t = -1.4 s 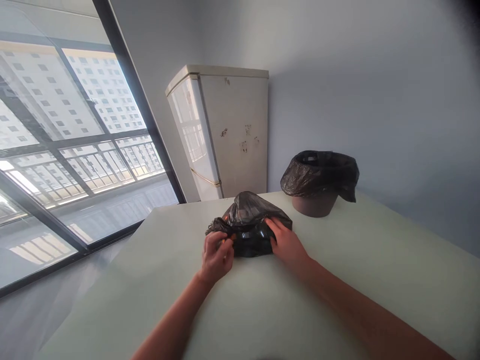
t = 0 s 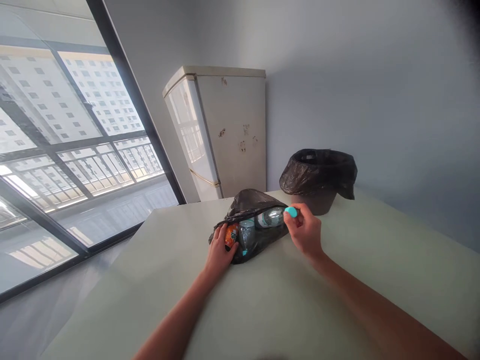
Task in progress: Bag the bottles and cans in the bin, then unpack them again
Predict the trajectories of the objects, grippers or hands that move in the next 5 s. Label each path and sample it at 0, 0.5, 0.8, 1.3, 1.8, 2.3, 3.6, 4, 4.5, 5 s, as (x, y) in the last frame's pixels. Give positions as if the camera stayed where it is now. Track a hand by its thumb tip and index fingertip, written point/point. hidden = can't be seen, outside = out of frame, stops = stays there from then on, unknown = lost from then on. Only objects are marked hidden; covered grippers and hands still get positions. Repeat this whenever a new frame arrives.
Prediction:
black plastic bag: (249, 215) (256, 238) (252, 223) (255, 222) (255, 222) (253, 223) stops
clear water bottle with teal cap: (273, 217) (262, 217) (250, 231) (248, 229) (226, 231) (164, 220) (171, 221) stops
clear water bottle with teal cap: (247, 237) (247, 237) (247, 237) (247, 237) (247, 237) (247, 237) (247, 237) (254, 240) (264, 232) (257, 232)
left hand: (234, 242)/(228, 223) (235, 242)/(230, 223) (235, 241)/(223, 219) (230, 239)/(230, 221) (233, 241)/(219, 226) (181, 223)/(167, 224) (233, 236)/(236, 224) (236, 238)/(237, 224) (235, 238)/(235, 221) (240, 250)/(241, 227)
right hand: (285, 213)/(289, 213) (294, 205)/(294, 216) (281, 213)/(279, 220) (273, 222)/(266, 219) (252, 254)/(246, 252) (261, 243)/(259, 247) (259, 253)/(247, 245) (258, 256)/(251, 255) (278, 229)/(276, 221) (288, 216)/(281, 216)

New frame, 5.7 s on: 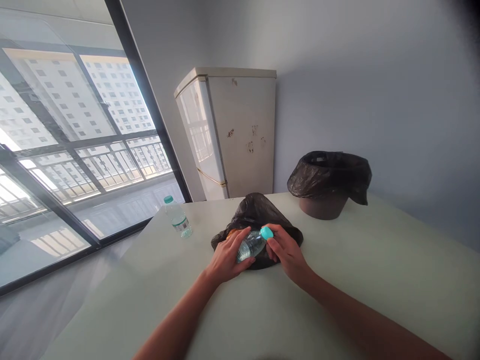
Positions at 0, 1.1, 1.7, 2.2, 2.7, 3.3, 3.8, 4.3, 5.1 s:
black plastic bag: (259, 222) (259, 222) (237, 224) (248, 236) (248, 234) (247, 228) (244, 248) (254, 231) (251, 236)
clear water bottle with teal cap: (252, 246) (236, 244) (285, 229) (149, 273) (146, 264) stops
orange soda can: (233, 235) (233, 235) (233, 235) (233, 235) (233, 235) (236, 239) (230, 220) (215, 220) (214, 221)
left hand: (252, 258)/(249, 228) (239, 245)/(234, 225) (262, 257)/(261, 265) (272, 286)/(260, 289) (267, 262)/(267, 268) (276, 289)/(281, 291) (273, 282)/(275, 286) (273, 287)/(280, 287) (263, 271)/(264, 271)
right hand: (268, 237)/(262, 231) (248, 267)/(241, 245) (250, 251)/(253, 233) (148, 302)/(160, 270) (204, 260)/(200, 263) (242, 238)/(229, 236) (229, 222)/(231, 205) (211, 223)/(214, 211) (257, 213)/(256, 209)

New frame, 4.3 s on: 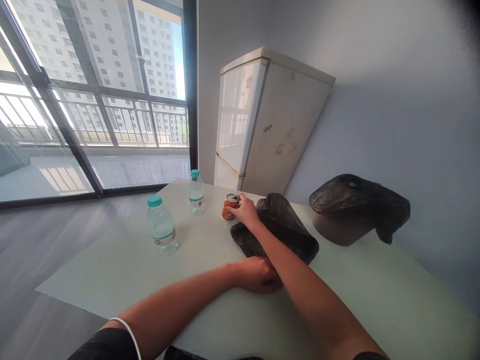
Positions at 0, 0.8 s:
left hand: (277, 287)/(284, 289) (269, 269)/(269, 270)
right hand: (227, 208)/(233, 198) (276, 214)/(275, 210)

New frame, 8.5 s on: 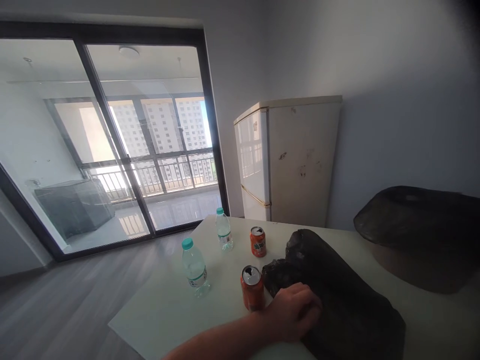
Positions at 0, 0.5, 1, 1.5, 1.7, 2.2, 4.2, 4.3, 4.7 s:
black plastic bag: (337, 295) (338, 304) (335, 300) (336, 298) (336, 296) (347, 287) (346, 293) (346, 293) (347, 298)
left hand: (318, 314)/(321, 315) (316, 305)/(319, 310) (307, 296)/(319, 292) (289, 297)/(301, 283) (289, 297)/(301, 282) (289, 287)/(301, 281) (304, 287)/(296, 271) unknown

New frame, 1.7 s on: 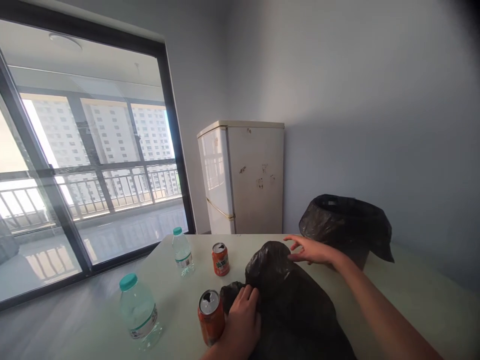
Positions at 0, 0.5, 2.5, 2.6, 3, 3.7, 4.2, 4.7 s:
black plastic bag: (291, 303) (298, 293) (295, 300) (296, 300) (295, 306) (293, 320) (299, 269) (276, 248)
left hand: (251, 318)/(262, 296) (251, 306)/(261, 296) (262, 304)/(256, 288) unknown
right hand: (289, 254)/(285, 241) (305, 225)/(305, 228) (247, 334)/(245, 346) (246, 335)/(248, 344) unknown

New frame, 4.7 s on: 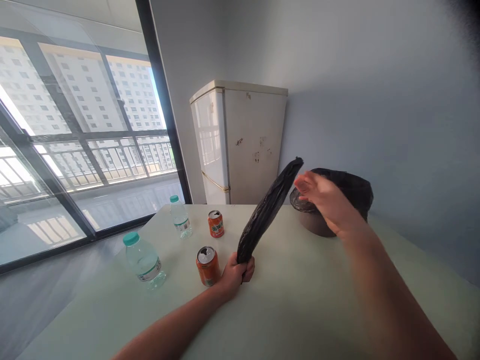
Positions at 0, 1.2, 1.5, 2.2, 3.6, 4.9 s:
black plastic bag: (266, 213) (256, 234) (251, 261) (253, 252) (240, 242) (254, 253)
left hand: (251, 270)/(246, 269) (253, 284)/(255, 278) (243, 246)/(265, 271) (248, 277)/(252, 264) (252, 256)/(251, 262) (261, 267)/(257, 275)
right hand: (296, 180)/(298, 176) (262, 213)/(253, 218) (255, 223)/(250, 227) (269, 248)/(246, 217) (243, 233)/(229, 233) (251, 205)/(265, 220)

